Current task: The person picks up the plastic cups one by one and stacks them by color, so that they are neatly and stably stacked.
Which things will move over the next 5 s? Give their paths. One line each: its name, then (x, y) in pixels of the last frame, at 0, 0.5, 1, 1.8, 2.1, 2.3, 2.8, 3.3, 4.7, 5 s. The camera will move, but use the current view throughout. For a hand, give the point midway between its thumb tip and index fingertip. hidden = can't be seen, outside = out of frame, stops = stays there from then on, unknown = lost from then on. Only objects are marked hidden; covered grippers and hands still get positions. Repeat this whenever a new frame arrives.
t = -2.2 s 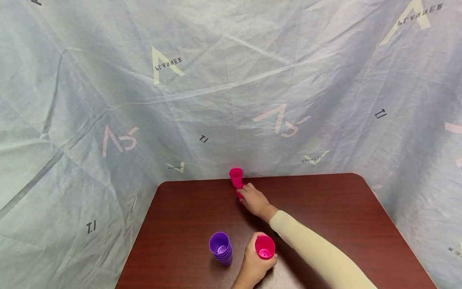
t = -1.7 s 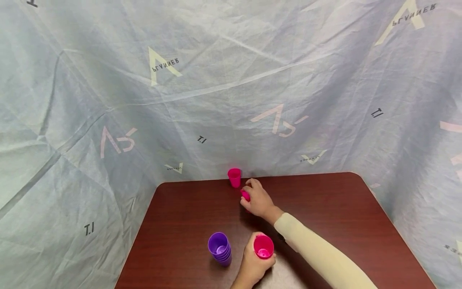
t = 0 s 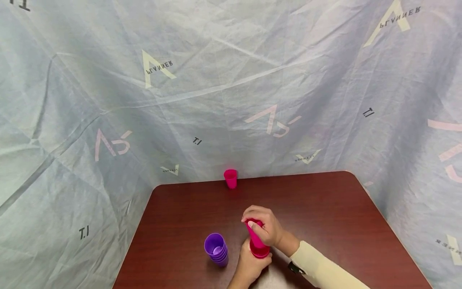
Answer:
pink plastic cup: (256, 234) (258, 244) stops
right hand: (248, 224) (249, 239) (249, 248) (251, 249) (254, 235) (254, 229) (248, 217) (238, 199) (234, 191) (234, 189)

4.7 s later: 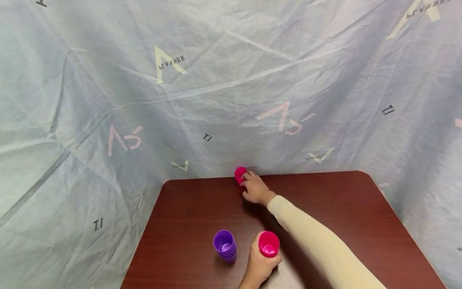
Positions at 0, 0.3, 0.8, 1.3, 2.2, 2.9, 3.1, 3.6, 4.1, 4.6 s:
pink plastic cup: (241, 176) (246, 181) (251, 173) (257, 176) (253, 186) (253, 203) (259, 210) (266, 226) (266, 231) (268, 236)
right hand: (243, 189) (243, 186) (246, 186) (250, 181) (255, 182) (254, 194) (256, 198) (260, 219) (266, 235) (268, 248)

